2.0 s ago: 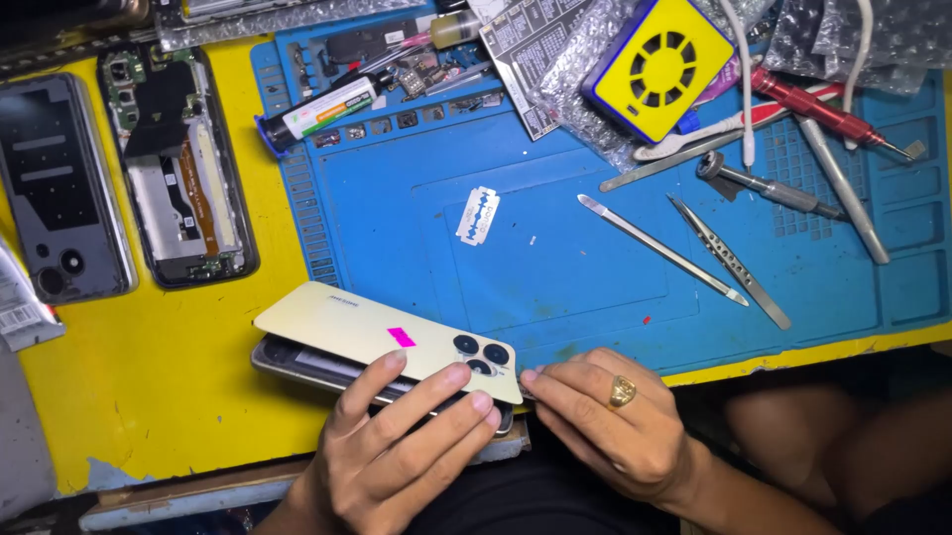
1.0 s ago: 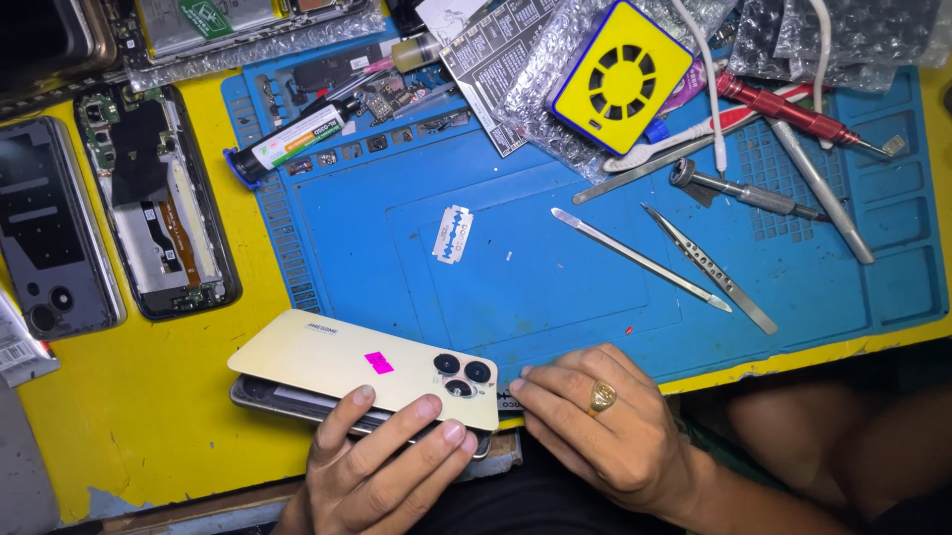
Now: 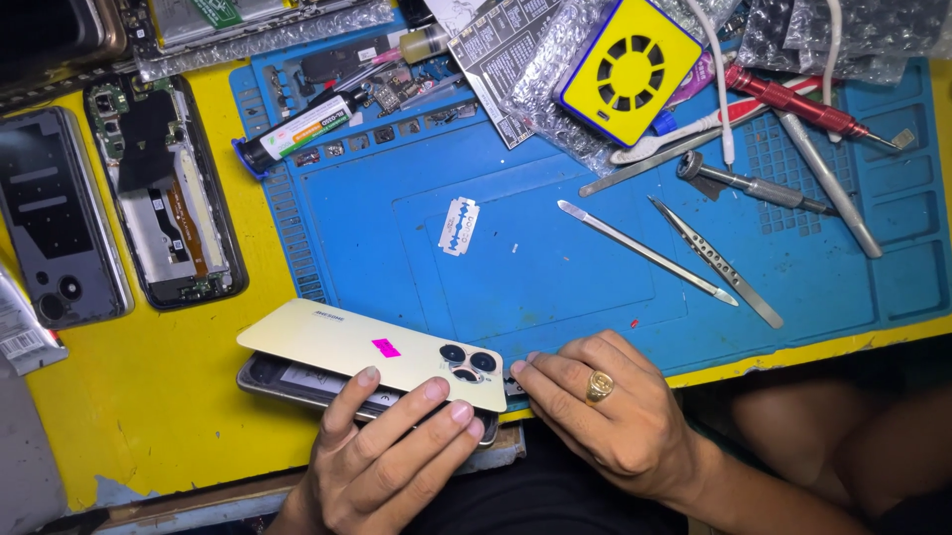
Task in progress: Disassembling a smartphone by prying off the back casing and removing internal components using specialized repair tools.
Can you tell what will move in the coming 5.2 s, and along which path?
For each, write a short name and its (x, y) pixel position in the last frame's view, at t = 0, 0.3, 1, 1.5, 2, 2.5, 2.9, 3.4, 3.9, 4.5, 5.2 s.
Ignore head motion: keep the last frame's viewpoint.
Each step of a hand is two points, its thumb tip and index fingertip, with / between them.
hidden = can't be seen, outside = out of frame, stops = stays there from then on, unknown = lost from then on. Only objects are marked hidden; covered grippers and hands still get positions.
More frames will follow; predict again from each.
cream phone back cover: (372, 354) (371, 348) (370, 360) (369, 379) (372, 347) (370, 344) (371, 338) (367, 359) (366, 356) (376, 325) (383, 316)
smartphone body with white battery: (367, 398) (365, 393) (368, 411) (366, 433) (366, 396) (367, 390) (362, 385) (365, 411) (360, 408) (360, 376) (362, 375)
double-edge razor blade: (513, 388) (512, 382) (512, 386) (510, 388) (511, 382) (509, 376) (512, 372) (549, 307) stops
left hand: (457, 443)/(480, 431) (458, 444)/(479, 424) (454, 450)/(476, 440) (450, 461)/(465, 465) (457, 448)/(478, 431) (452, 448)/(477, 425) (448, 447)/(474, 423) (449, 472)/(469, 448) (449, 458)/(466, 446) (452, 446)/(465, 428) (448, 444)/(464, 432)
right hand: (521, 392)/(516, 367) (521, 389)/(513, 364) (534, 391)/(516, 361) (529, 390)/(518, 369) (532, 384)/(514, 358) (532, 381)/(514, 354) (525, 385)/(510, 356) (505, 435)/(504, 353) (499, 399)/(487, 377) (510, 370)/(496, 350) (502, 366)/(497, 342)

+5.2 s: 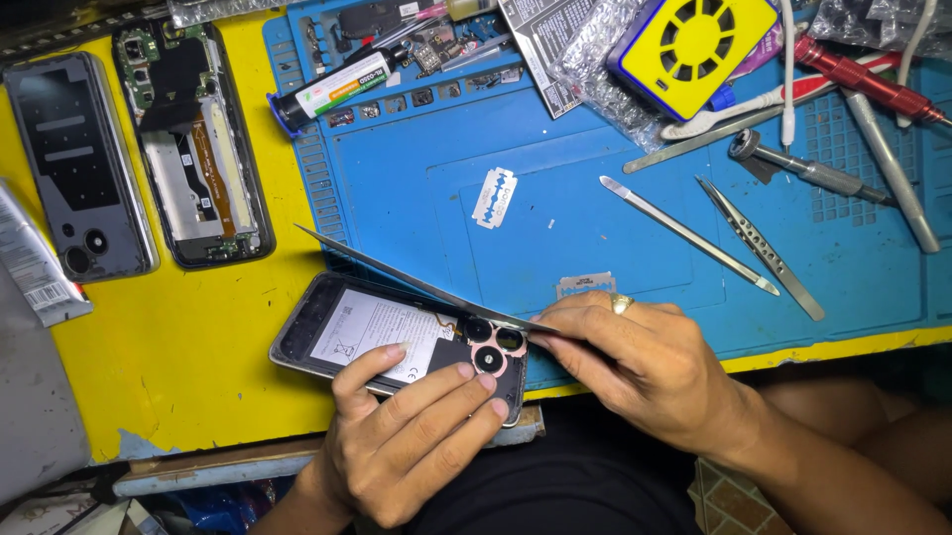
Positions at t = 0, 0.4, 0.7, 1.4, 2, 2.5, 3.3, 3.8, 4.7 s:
double-edge razor blade: (586, 287) (586, 287) (586, 287) (587, 290) (564, 322) (545, 350) (544, 353) (542, 357) (543, 366)
left hand: (486, 421)/(501, 410) (486, 420)/(511, 394) (496, 418)/(517, 392) (489, 421)/(517, 396) (515, 408)/(515, 397) (510, 413)/(511, 398) (511, 408)/(514, 404) (508, 408)/(512, 407) (496, 431)/(508, 422)
right hand: (540, 346)/(537, 321) (543, 347)/(537, 327) (550, 354)/(536, 336) (600, 305)/(598, 269) (604, 379)/(607, 358) (560, 366)/(560, 351) (560, 361)/(564, 349) (553, 370)/(556, 346) (563, 381)/(563, 359)

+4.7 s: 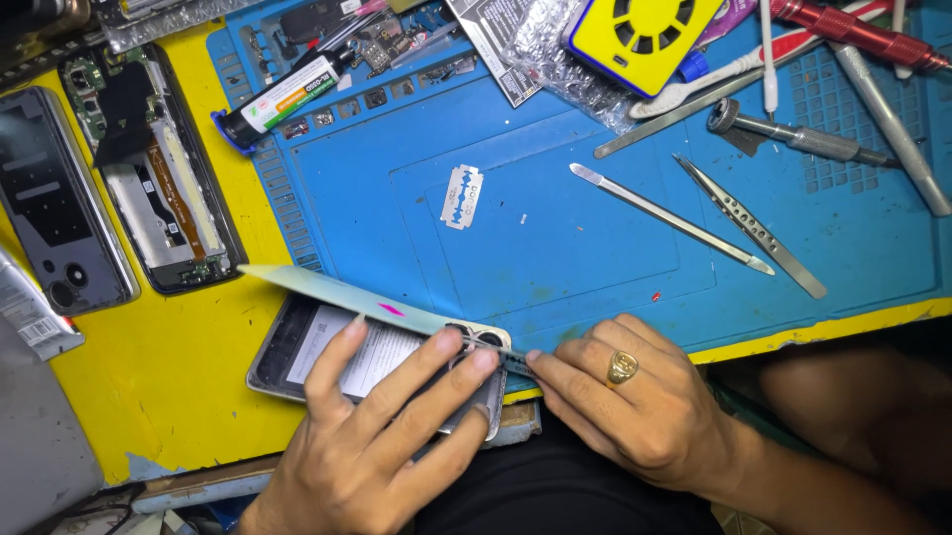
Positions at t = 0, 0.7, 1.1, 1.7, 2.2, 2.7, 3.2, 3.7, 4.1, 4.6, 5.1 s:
cream phone back cover: (375, 306) (364, 342) (377, 317) (397, 281) (399, 272) (395, 279) (398, 275) (404, 262) (406, 260) (411, 251) (412, 253)
smartphone body with white battery: (376, 364) (373, 400) (376, 373) (369, 360) (369, 358) stops
double-edge razor blade: (516, 363) (552, 278) (553, 299) (555, 291) (558, 285) (555, 281) (555, 281) (555, 281) (568, 287) (543, 315) (517, 344)
left hand: (464, 436)/(480, 424) (441, 447)/(465, 437) (463, 435)/(477, 423) (482, 422)/(475, 414) (480, 416)/(477, 407) (471, 411)/(472, 410) (470, 406)/(477, 396) (477, 411)/(477, 394) (482, 412)/(486, 382) (486, 412)/(490, 375) (478, 413)/(486, 374)
right hand: (537, 377)/(534, 355) (580, 293)/(563, 264) (571, 312)/(567, 294) (576, 344)/(584, 336) (535, 351)/(537, 297) (514, 337)/(521, 329) (520, 333)/(537, 331) (548, 341)/(535, 286) (574, 311)/(572, 257) (575, 334)/(565, 279) (533, 355)/(531, 339)

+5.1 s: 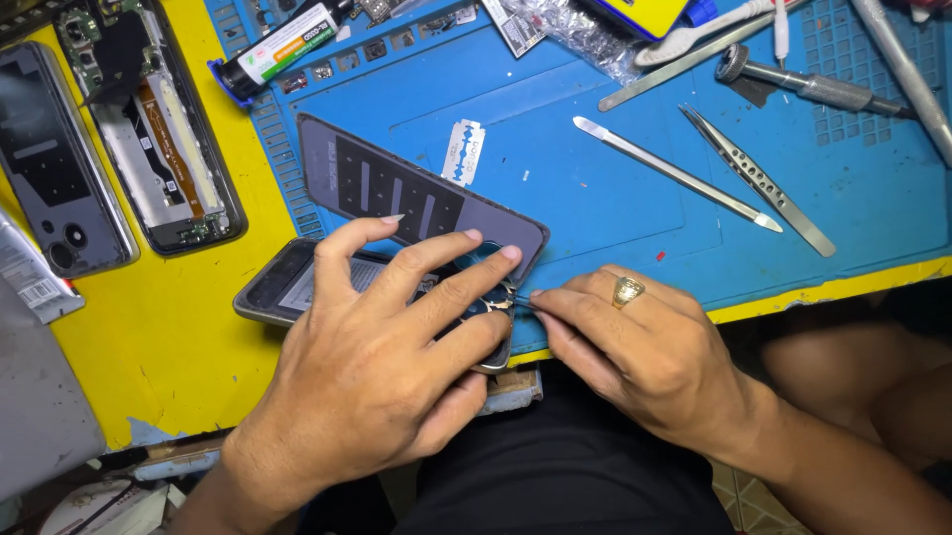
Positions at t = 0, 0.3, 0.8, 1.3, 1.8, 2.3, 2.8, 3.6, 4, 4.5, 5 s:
cream phone back cover: (418, 204) (417, 203) (417, 203) (417, 200) (417, 207) (419, 209) (419, 204) (417, 206) (417, 211) (382, 259) (400, 232)
double-edge razor blade: (524, 302) (523, 302) (520, 299) (563, 274) (607, 248) stops
double-ended metal pry tool: (677, 174) (677, 174) (677, 174) (677, 174) (678, 180) (705, 305) (622, 374) (623, 370) (673, 376) (573, 302) (569, 291)
right hand: (540, 312)/(538, 295) (536, 311)/(535, 294) (532, 312)/(530, 294) (571, 309)/(565, 277) (705, 210)/(700, 174) (648, 324)/(674, 295) (575, 363)/(590, 347) (576, 363)/(587, 340) (608, 361)/(609, 342) (533, 305)/(512, 291) (536, 298)/(521, 275)

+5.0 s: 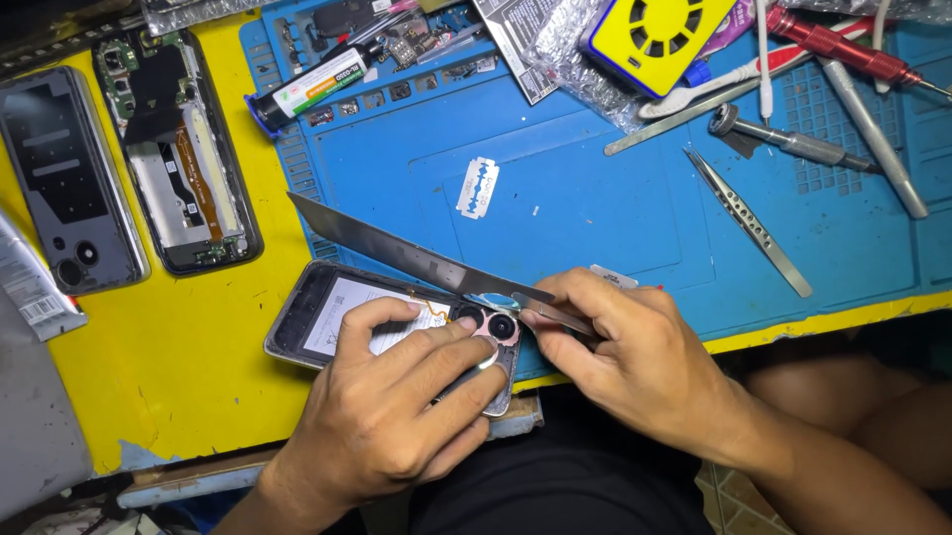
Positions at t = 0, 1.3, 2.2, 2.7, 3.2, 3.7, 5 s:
cream phone back cover: (418, 263) (438, 240) (425, 243) (471, 133) (430, 106) (370, 195) (205, 380)
smartphone body with white battery: (391, 337) (395, 334) (401, 332) (399, 334) (427, 314) (423, 305) (433, 305)
double-ended metal pry tool: (577, 324) (592, 290) (586, 253) (656, 187) (647, 128) hidden (605, 166)
left hand: (494, 391)/(498, 371) (495, 390)/(498, 370) (477, 375)/(489, 372) (473, 387)/(484, 380) (492, 373)/(492, 368) (473, 435)/(488, 404) (231, 402)/(177, 354)
right hand: (546, 329)/(533, 308) (532, 296)/(553, 310) (520, 277)/(544, 288) (570, 202)/(584, 191) (557, 154)/(556, 128) (439, 171)/(443, 142) (559, 185)/(535, 144)

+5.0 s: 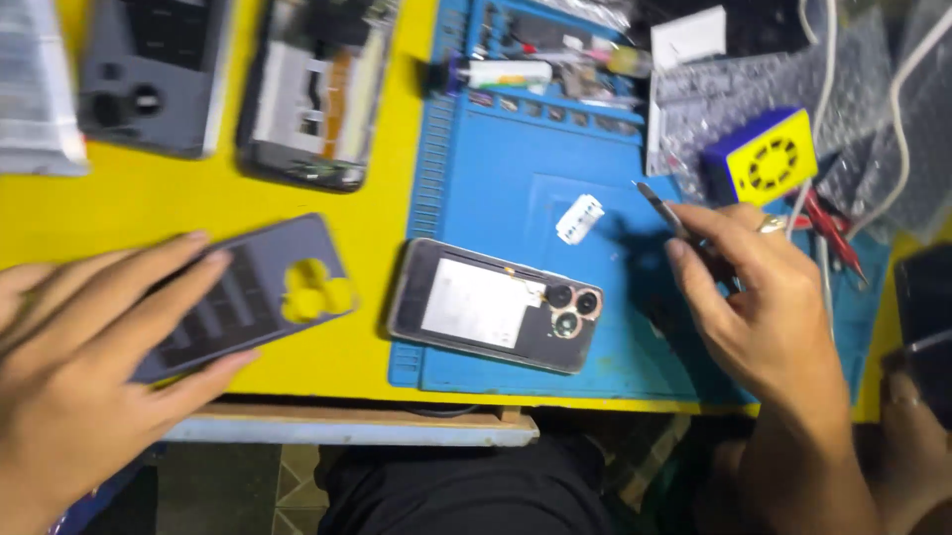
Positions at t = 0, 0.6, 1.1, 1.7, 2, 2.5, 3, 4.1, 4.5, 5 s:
cream phone back cover: (231, 300) (193, 268) stops
smartphone body with white battery: (495, 306) (495, 306) (513, 330) (507, 337) (502, 336) (540, 321) (555, 327) stops
gray precision screwdriver: (786, 276) (786, 276) (786, 276) (786, 276) (786, 276) (786, 276) (786, 276) (868, 285) (641, 357) (572, 310)
left hand: (247, 335)/(217, 260) (453, 359)/(479, 278) (501, 363)/(554, 300) (510, 375)/(541, 307) (514, 379)/(537, 301) (560, 375)/(574, 296) (495, 269)/(507, 252) (534, 229)/(518, 249) (509, 248)/(506, 245) (471, 280)/(462, 295)
right hand: (675, 248)/(671, 210) (660, 316)/(669, 292) (666, 317)/(671, 305) (665, 316)/(668, 305) (668, 320)/(677, 310) outside outside (873, 285)/(920, 285) (637, 355)/(721, 350) (574, 316)/(611, 291)

